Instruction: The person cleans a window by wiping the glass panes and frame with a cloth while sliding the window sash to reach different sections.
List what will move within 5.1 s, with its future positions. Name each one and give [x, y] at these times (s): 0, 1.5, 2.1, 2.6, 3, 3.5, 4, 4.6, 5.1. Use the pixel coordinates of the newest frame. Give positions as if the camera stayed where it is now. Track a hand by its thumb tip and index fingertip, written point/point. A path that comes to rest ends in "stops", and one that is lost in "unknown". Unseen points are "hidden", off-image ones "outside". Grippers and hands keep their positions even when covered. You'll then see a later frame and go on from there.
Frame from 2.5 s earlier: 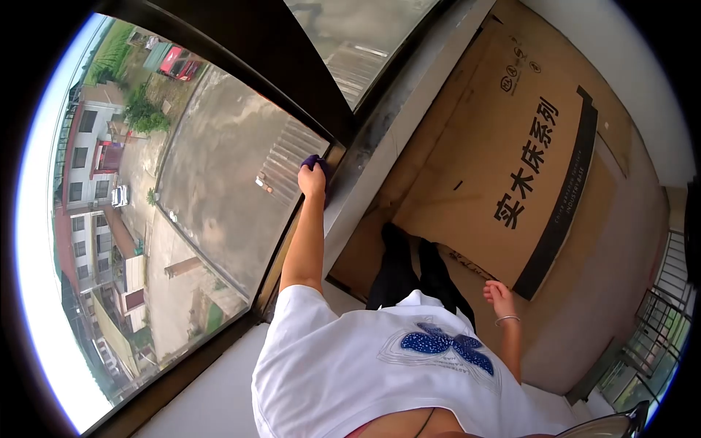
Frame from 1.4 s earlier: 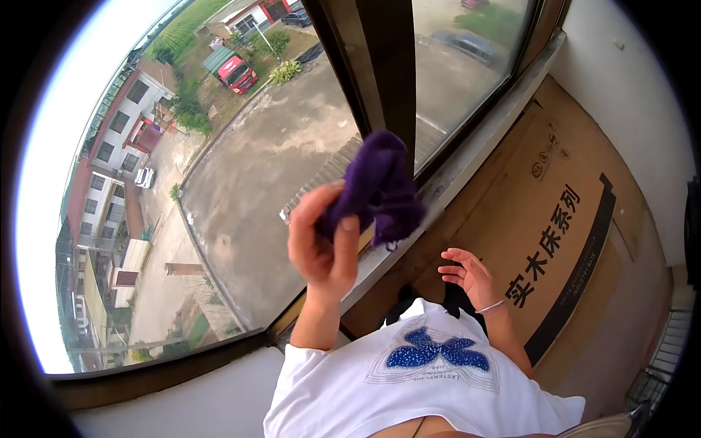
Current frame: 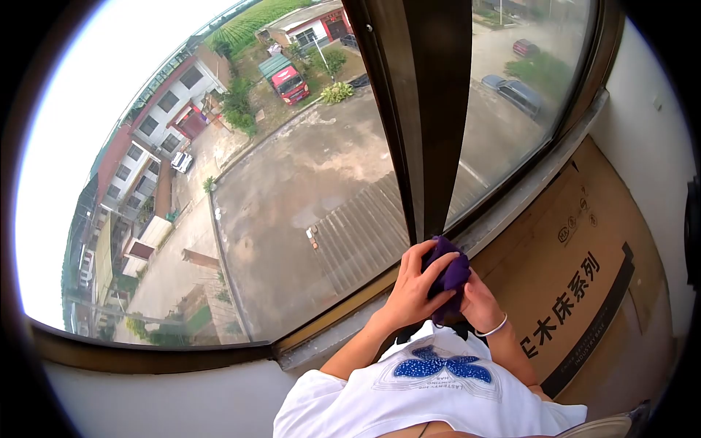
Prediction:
purple cloth: [447, 274] [276, 131] [307, 234] [521, 259] [561, 221] [592, 86] outside hidden hidden
brown-framed sliding glass window sash: [515, 93] [515, 93] [515, 93] [515, 93] [543, 51] outside hidden hidden hidden
left hand: [446, 286]/[455, 253] [283, 162]/[293, 115] [289, 256]/[289, 207] [509, 237]/[519, 202] [448, 142]/[416, 142] [441, 156]/[403, 160] [464, 157]/[429, 150] [480, 150]/[452, 139] [489, 143]/[464, 124]
right hand: [469, 283]/[449, 259] [446, 313]/[437, 311] [467, 309]/[462, 294] [539, 240]/[529, 234] [562, 206]/[556, 208] [611, 123]/[581, 84] outside unknown

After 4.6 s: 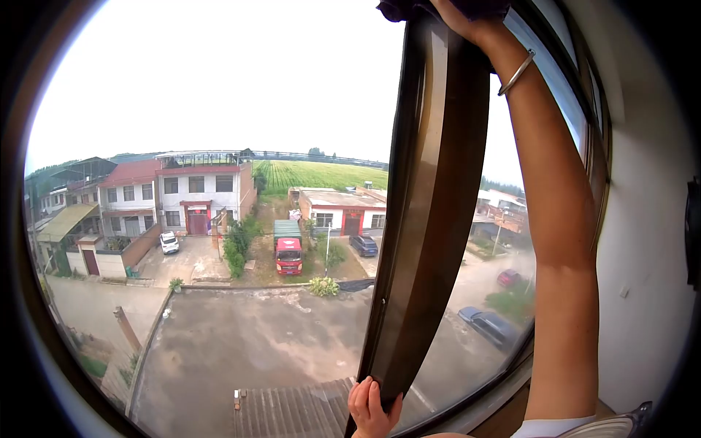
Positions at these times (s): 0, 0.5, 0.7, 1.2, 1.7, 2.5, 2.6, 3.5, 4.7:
purple cloth: [438, 8] [450, 45] [466, 162] [446, 156] [473, 222] [512, 29] [516, 32] [401, 399] outside
left hand: [399, 394]/[372, 382] [407, 390]/[386, 373] [394, 409]/[365, 397] [395, 434]/[371, 423] [402, 430]/[377, 417] [408, 396]/[390, 381] [407, 396]/[389, 382] outside/[364, 429] outside
right hand: outside [443, 31]/[432, 12] [442, 179]/[426, 149] [467, 149]/[450, 117] [460, 209]/[446, 183] [470, 2]/[465, 0] [466, 2]/outside [380, 413]/[388, 384] [427, 419]/[421, 429]

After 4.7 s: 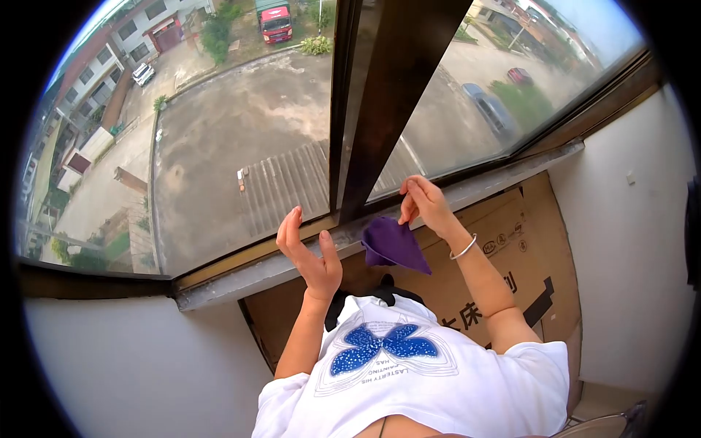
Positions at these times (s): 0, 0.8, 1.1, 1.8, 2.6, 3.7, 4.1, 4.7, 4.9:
purple cloth: [392, 245] [357, 287] [357, 287] [358, 289] [391, 305] [347, 181] [339, 216] [350, 171] [367, 111]
left hand: [325, 232]/[298, 212] [321, 322]/[309, 321] [387, 330]/[376, 328] [395, 332]/[390, 329] [376, 311]/[380, 302] [325, 294]/[325, 288] [313, 327]/[314, 322] stops
right hand: [411, 182]/[403, 193] [397, 250]/[395, 256] [388, 283]/[389, 284] [364, 284]/[364, 282] [422, 288]/[403, 272] [337, 197]/[327, 189] [337, 226]/[332, 221] [344, 176]/[330, 182] [361, 122]/[353, 104]

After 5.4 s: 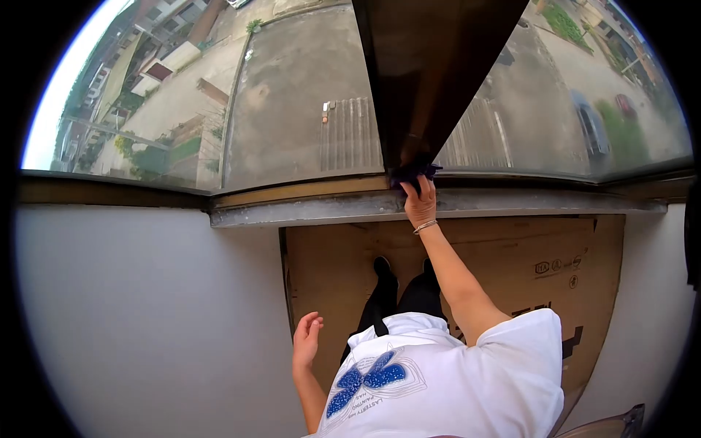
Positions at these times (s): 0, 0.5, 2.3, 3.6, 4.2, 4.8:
purple cloth: [413, 174] [412, 204] hidden hidden hidden hidden
left hand: [315, 321]/[316, 314] [323, 296]/[324, 289] [419, 118]/[372, 85] [419, 115]/[370, 87] [409, 118]/[353, 94] [397, 110]/[336, 96]

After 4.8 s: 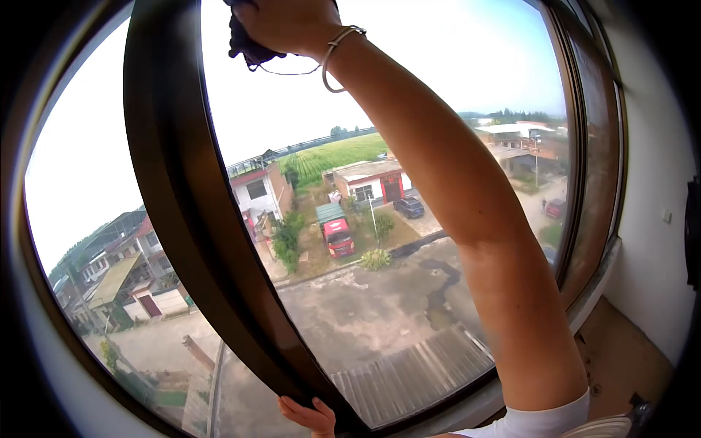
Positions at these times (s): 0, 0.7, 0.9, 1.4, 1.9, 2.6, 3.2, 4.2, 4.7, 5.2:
purple cloth: [254, 38] [450, 24] [374, 24] [548, 73] [569, 157] [351, 35] [316, 343] [435, 30] [339, 50] [535, 236]
left hand: [313, 399]/[280, 396] [306, 401]/[276, 399] [307, 399]/[274, 398] [284, 398]/[253, 399] [269, 404]/[239, 402] [290, 405]/[260, 400] [290, 405]/[256, 400] [277, 392]/[239, 388] [273, 393]/[238, 390] unknown
right hand: outside outside outside [534, 31]/[527, 34] [564, 160]/[566, 149] outside/[332, 6] [322, 357]/[297, 350] outside [319, 48]/[312, 29] unknown

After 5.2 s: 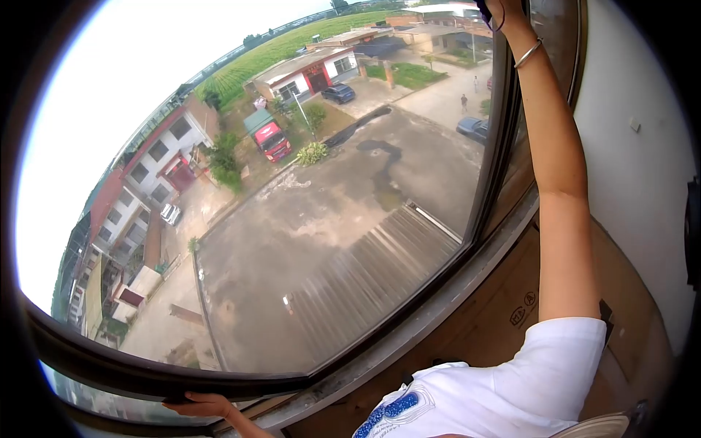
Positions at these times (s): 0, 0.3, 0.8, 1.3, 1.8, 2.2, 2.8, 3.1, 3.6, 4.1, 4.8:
purple cloth: [425, 154] [486, 180] [504, 94] [512, 26] [512, 41] [508, 48] [495, 62] [491, 66] hidden hidden [502, 57]
brown-framed sliding glass window sash: [285, 153] [285, 153] [297, 192] [312, 204] [324, 210] [323, 213] stops

